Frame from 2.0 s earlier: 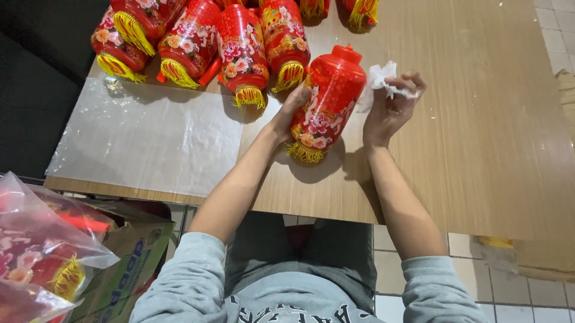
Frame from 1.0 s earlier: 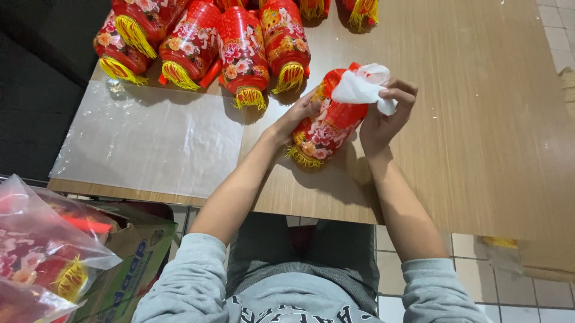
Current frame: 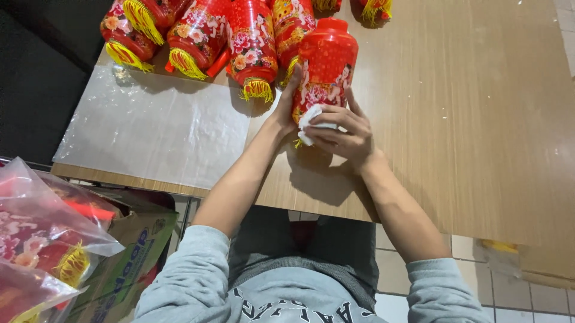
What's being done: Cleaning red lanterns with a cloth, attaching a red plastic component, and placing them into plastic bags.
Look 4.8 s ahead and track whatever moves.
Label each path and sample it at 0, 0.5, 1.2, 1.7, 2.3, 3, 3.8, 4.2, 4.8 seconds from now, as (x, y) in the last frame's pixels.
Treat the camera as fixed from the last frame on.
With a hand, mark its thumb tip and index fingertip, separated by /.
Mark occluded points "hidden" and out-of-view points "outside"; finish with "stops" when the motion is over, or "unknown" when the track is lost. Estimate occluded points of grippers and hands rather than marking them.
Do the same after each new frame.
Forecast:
red lantern with yellow tassel: (323, 81) (314, 79) (329, 90) (331, 88) (335, 103) (330, 91) (327, 83) (339, 104) (328, 87)
white cloth: (314, 123) (321, 117) (337, 98) (329, 103) (372, 80) (374, 67) (321, 111) (374, 77) (368, 80)
left hand: (297, 62)/(331, 66) (286, 54)/(334, 70) (313, 75)/(332, 74) (309, 66)/(333, 70) (322, 93)/(344, 76) (301, 68)/(338, 74) (298, 62)/(325, 66) (319, 94)/(342, 101) (307, 62)/(334, 69)
right hand: (307, 131)/(310, 129) (312, 130)/(310, 121) (333, 119)/(328, 99) (334, 109)/(332, 100) (382, 99)/(376, 73) (366, 92)/(368, 70) (320, 134)/(322, 112) (377, 96)/(380, 75) (358, 98)/(365, 83)

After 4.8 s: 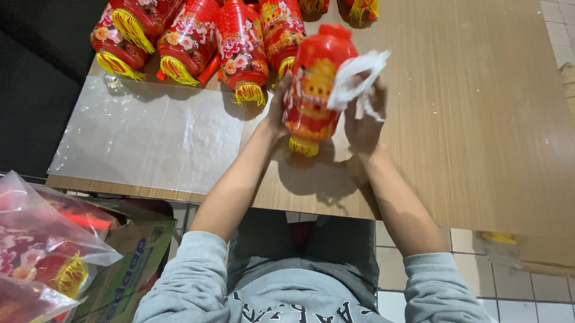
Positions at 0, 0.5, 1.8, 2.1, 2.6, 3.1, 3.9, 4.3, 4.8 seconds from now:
red lantern with yellow tassel: (318, 88) (319, 91) (321, 98) (315, 80) (308, 74) (324, 92) (316, 83) (322, 101) (320, 109)
white cloth: (357, 79) (357, 82) (356, 93) (307, 118) (314, 112) (329, 100) (316, 111) (365, 96) (359, 97)
left hand: (296, 64)/(324, 70) (302, 68)/(321, 70) (296, 78)/(327, 83) (286, 68)/(319, 73) (283, 67)/(326, 68) (299, 73)/(328, 78) (287, 72)/(322, 77) (301, 84)/(330, 88) (299, 92)/(327, 97)
right hand: (348, 97)/(354, 83) (353, 95)/(355, 98) (339, 109)/(347, 94) (300, 143)/(296, 135) (310, 148)/(301, 125) (332, 121)/(328, 97) (309, 133)/(308, 114) (364, 98)/(361, 78) (360, 112)/(359, 91)

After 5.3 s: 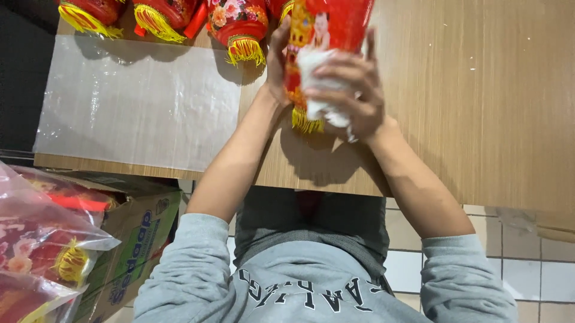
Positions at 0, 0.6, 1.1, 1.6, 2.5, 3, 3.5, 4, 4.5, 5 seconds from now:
red lantern with yellow tassel: (323, 49) (306, 48) (337, 56) (334, 66) (332, 88) (337, 98) (330, 106) (331, 88) (325, 80) (320, 68)
white cloth: (322, 85) (332, 79) (353, 57) (390, 49) (395, 65) (395, 73) (386, 93) (395, 75) (370, 14) (376, 10)
left hand: (285, 23)/(325, 19) (276, 26)/(330, 17) (308, 32)/(345, 36) (301, 42)/(331, 45) (310, 59)/(345, 47) (323, 62)/(352, 64) (320, 61)/(357, 62) (312, 50)/(340, 48) (294, 45)/(326, 46) (294, 30)/(318, 33)
right hand: (318, 101)/(313, 85) (316, 99)/(322, 81) (347, 79)/(342, 61) (387, 68)/(385, 39) (404, 94)/(387, 63) (417, 107)/(394, 55) (380, 123)/(366, 87) (391, 101)/(393, 54) (406, 66)/(375, 13) (376, 43)/(373, 14)

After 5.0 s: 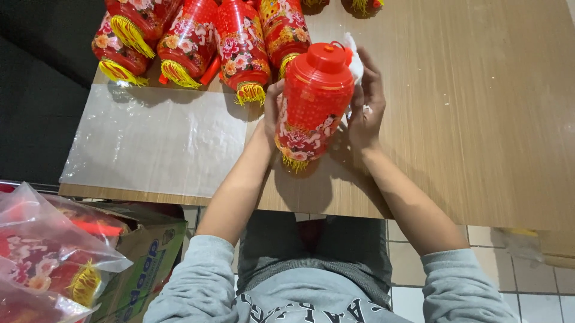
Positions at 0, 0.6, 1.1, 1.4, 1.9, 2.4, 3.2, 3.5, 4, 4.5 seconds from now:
red lantern with yellow tassel: (314, 105) (320, 110) (314, 111) (319, 109) (321, 109) (323, 104) (310, 71) (307, 71) (311, 56) (309, 57)
white cloth: (355, 61) (371, 65) (373, 88) (385, 87) (378, 93) (388, 83) (315, 107) (305, 121) (335, 92) (308, 129)
left hand: (292, 76)/(311, 78) (291, 85)/(323, 82) (290, 89)/(306, 89) (292, 85)/(318, 81) (294, 84)/(322, 82) (300, 78)/(328, 81) (270, 64)/(322, 59) (273, 66)/(325, 64) (274, 71)/(312, 58) (265, 74)/(324, 66)
right hand: (357, 84)/(354, 63) (376, 71)/(368, 64) (352, 82)/(366, 57) (357, 80)/(368, 63) (377, 81)/(366, 74) (411, 60)/(410, 62) (314, 122)/(317, 108) (312, 123)/(310, 117) (343, 97)/(340, 93) (314, 132)/(316, 135)

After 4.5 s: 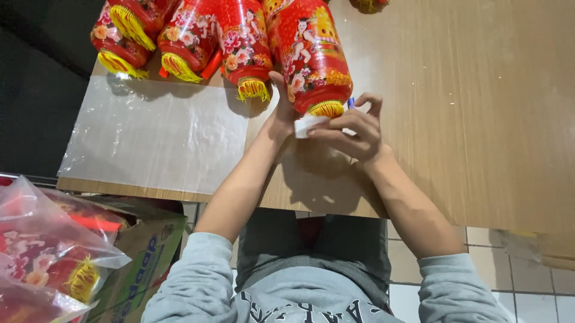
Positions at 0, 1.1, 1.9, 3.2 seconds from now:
white cloth: (312, 127) (345, 105) (315, 111) (344, 96)
left hand: (268, 68)/(329, 62) (274, 63)/(329, 60) (280, 65)/(333, 66) (282, 75)/(312, 57)
right hand: (317, 130)/(319, 132) (337, 110)/(337, 108) (321, 126)/(317, 119) (352, 103)/(346, 85)

